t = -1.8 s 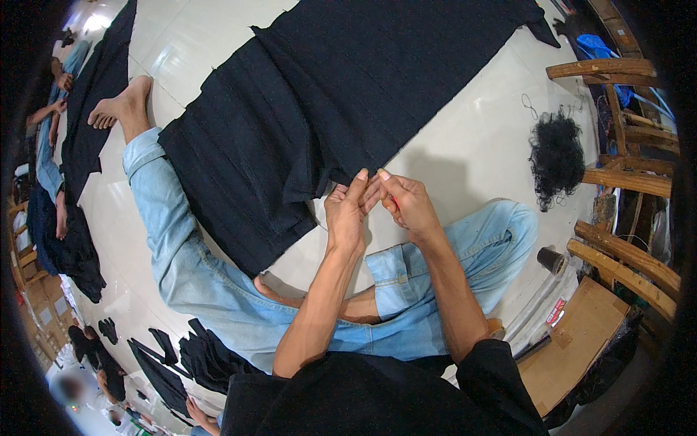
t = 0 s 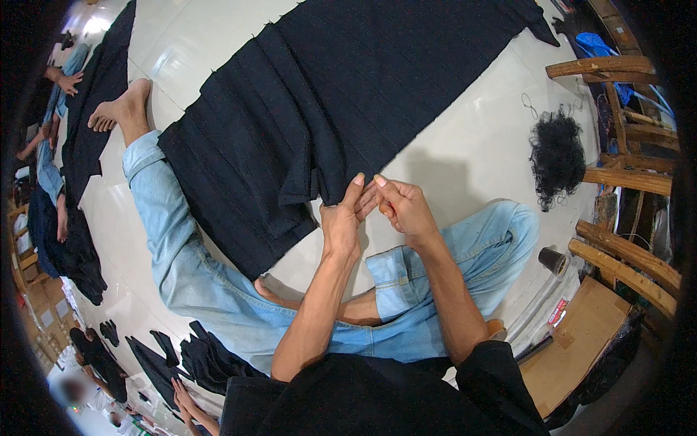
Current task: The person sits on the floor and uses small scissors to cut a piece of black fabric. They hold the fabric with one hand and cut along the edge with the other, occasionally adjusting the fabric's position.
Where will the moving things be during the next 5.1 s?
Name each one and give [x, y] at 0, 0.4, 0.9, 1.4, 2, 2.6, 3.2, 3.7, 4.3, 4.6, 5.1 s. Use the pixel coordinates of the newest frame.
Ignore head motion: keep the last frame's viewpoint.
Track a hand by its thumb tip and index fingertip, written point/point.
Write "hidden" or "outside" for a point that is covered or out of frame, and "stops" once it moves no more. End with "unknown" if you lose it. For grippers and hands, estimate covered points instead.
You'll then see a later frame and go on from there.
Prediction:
long black fabric piece: [335, 98] [335, 99] [343, 97] [348, 88] [348, 94] [340, 102] [341, 103] [341, 102] [335, 102] [372, 63] [335, 100]
small red-handled scissors: [383, 192] [422, 210] [429, 202] [423, 205] [428, 203] [401, 211] [400, 198] [395, 192] [399, 205] [429, 168] [398, 171]
left hand: [361, 177]/[366, 178] [380, 151]/[387, 155] [390, 141]/[396, 156] [394, 125]/[401, 158] [379, 140]/[396, 149] [372, 179]/[378, 181] [371, 181]/[377, 181] [371, 181]/[377, 180] [374, 187]/[380, 191] [376, 101]/[360, 70] [314, 137]/[283, 100]
right hand: [382, 177]/[381, 203] [421, 188]/[408, 210] [433, 177]/[415, 195] [424, 176]/[408, 192] [435, 177]/[414, 187] [396, 185]/[382, 202] [391, 174]/[381, 193] [391, 173]/[383, 196] [396, 180]/[388, 200] [417, 163]/[418, 168] [387, 168]/[391, 149]

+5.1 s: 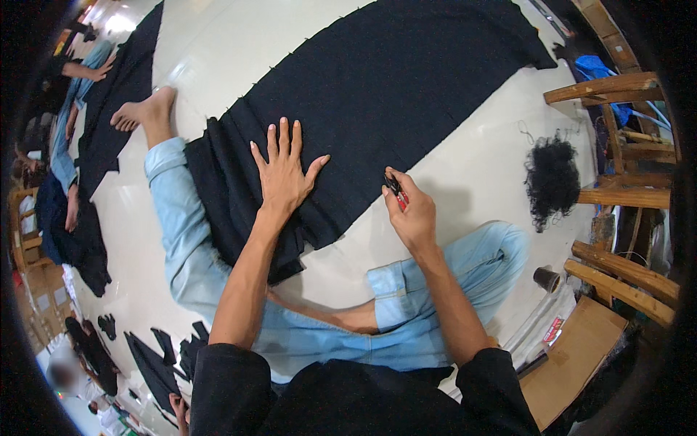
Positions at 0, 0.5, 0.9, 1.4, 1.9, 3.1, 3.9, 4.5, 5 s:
long black fabric piece: [343, 125] [331, 139] [327, 137] [325, 145] [325, 147] [334, 138] [328, 140] [356, 73] [374, 60]
small red-handled scissors: [397, 192] [378, 210] [380, 206] [370, 252] [363, 245] [387, 231] [376, 226] [381, 221] [375, 208]
left hand: [323, 157]/[296, 122] [347, 249]/[357, 239] [339, 218]/[354, 216] [341, 225]/[358, 226] [342, 226]/[355, 228] [359, 207]/[369, 212] [356, 206]/[366, 211] [337, 149]/[348, 152] [334, 131]/[344, 134]
right hand: [388, 188]/[392, 171] [365, 210]/[370, 223] [364, 203]/[368, 215] [363, 230]/[356, 249] [359, 228]/[355, 249] [380, 210]/[371, 229] [374, 212]/[369, 234] [377, 223]/[366, 230] [360, 209]/[360, 210]

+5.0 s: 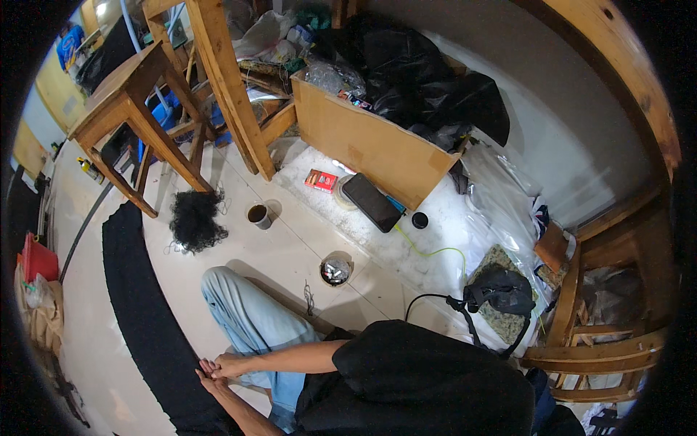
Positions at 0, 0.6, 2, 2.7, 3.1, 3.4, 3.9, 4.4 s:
long black fabric piece: [153, 332] [146, 333] [167, 369] [170, 372] [169, 371] [167, 370] [168, 362] [168, 364]
small red-handled scissors: [216, 367] [213, 369] [204, 353] [200, 357] [200, 354] [185, 339] [191, 345] [192, 345]
left hand: [192, 370]/[197, 362] [191, 367]/[196, 360] [199, 363]/[207, 356] [197, 365]/[207, 358] [196, 364]/[206, 356] [183, 354]/[196, 345] [190, 351]/[198, 345] [190, 351]/[196, 346]
right hand: [210, 379]/[220, 375] [211, 375]/[224, 375] [196, 351]/[212, 356] [194, 356]/[208, 359] [194, 353]/[208, 357] [180, 338]/[195, 343] [185, 343]/[198, 348] [185, 345]/[198, 348]

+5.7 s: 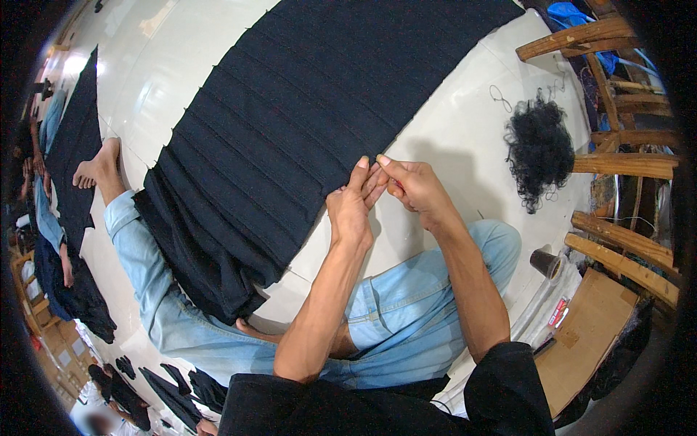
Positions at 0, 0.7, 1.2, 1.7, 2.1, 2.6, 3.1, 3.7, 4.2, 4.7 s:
long black fabric piece: [300, 125] [313, 111] [314, 111] [313, 111] [307, 110] [325, 89] [272, 148] [269, 156] [268, 165] [271, 165]
small red-handled scissors: [387, 170] [423, 152] [415, 159] [408, 154] [429, 157] [382, 143] [379, 205] [354, 192] [336, 237] [337, 238]
left hand: [363, 161]/[373, 164] [388, 134]/[398, 142] [385, 138]/[393, 143] [386, 138]/[393, 144] [397, 148]/[405, 152] [327, 109]/[299, 73] [278, 225]/[268, 202] [309, 219]/[331, 208] [314, 224]/[328, 224] [315, 227]/[328, 224]
right hand: [385, 157]/[382, 184] [417, 132]/[413, 157] [403, 135]/[396, 160] [401, 138]/[397, 160] [427, 130]/[419, 156] [382, 159]/[379, 128] [356, 205]/[365, 206] [330, 193]/[342, 209] [339, 225]/[335, 252] [334, 225]/[331, 249]

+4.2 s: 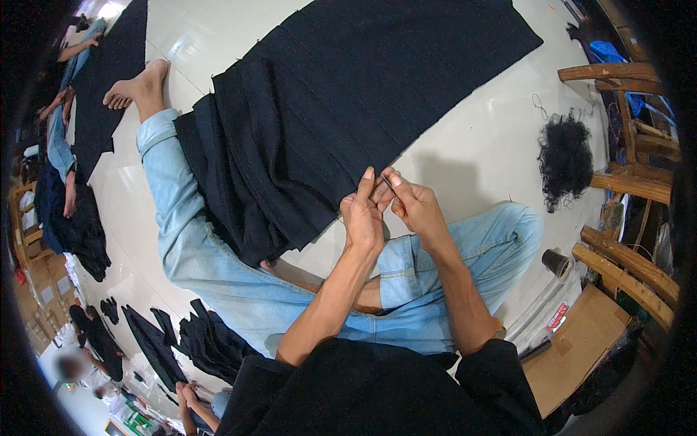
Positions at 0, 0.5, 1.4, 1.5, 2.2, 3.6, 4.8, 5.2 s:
long black fabric piece: [338, 107] [340, 108] [345, 106] [346, 106] [346, 107] [353, 101] [359, 96] [360, 93]
small red-handled scissors: [390, 186] [390, 188] [412, 172] [412, 172] [410, 170] [429, 153] [434, 147] [441, 148]
left hand: [369, 171]/[381, 175] [369, 175]/[380, 176] [389, 153]/[396, 158] [388, 154]/[396, 159] [389, 155]/[397, 160] [409, 138]/[414, 144] [411, 131]/[412, 136] [418, 127]/[418, 130]
right hand: [395, 175]/[384, 202] [391, 174]/[382, 198] [416, 158]/[404, 181] [414, 157]/[402, 180] [410, 157]/[400, 180] [428, 136]/[418, 159] [436, 133]/[424, 160] [446, 135]/[435, 158]

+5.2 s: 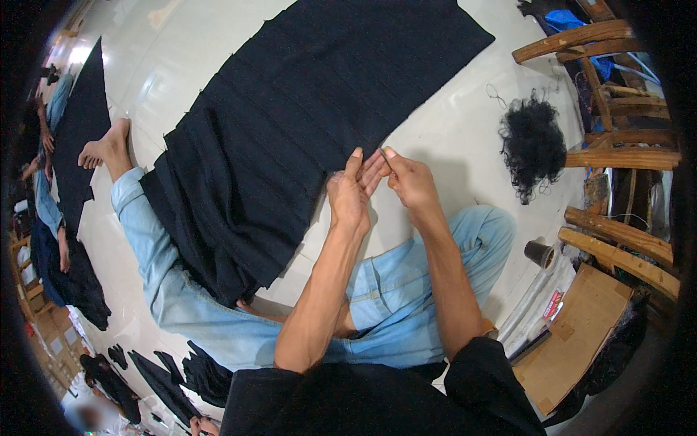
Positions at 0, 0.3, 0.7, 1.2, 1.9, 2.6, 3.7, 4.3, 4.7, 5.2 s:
long black fabric piece: [300, 125] [297, 123] [298, 123] [299, 124] [288, 121] [263, 129] [268, 148] stops
small red-handled scissors: [389, 165] [409, 156] [387, 165] [381, 164] [476, 113] [365, 151] [354, 201] [352, 199] [378, 178] [373, 173]
left hand: [360, 149]/[366, 149] [379, 123]/[381, 128] [358, 146]/[359, 148] [358, 147]/[356, 157] [385, 101]/[360, 81] [282, 185]/[254, 153] [326, 190]/[342, 186] [327, 192]/[337, 187] [333, 174]/[348, 165] [342, 157]/[353, 160]
right hand: [392, 150]/[385, 175] [416, 142]/[401, 163] [389, 149]/[378, 174] [379, 150]/[377, 178] [460, 106]/[450, 124] [357, 154]/[369, 142] [352, 190]/[345, 215] [348, 189]/[348, 213] [380, 168]/[374, 192] [376, 163]/[369, 185]

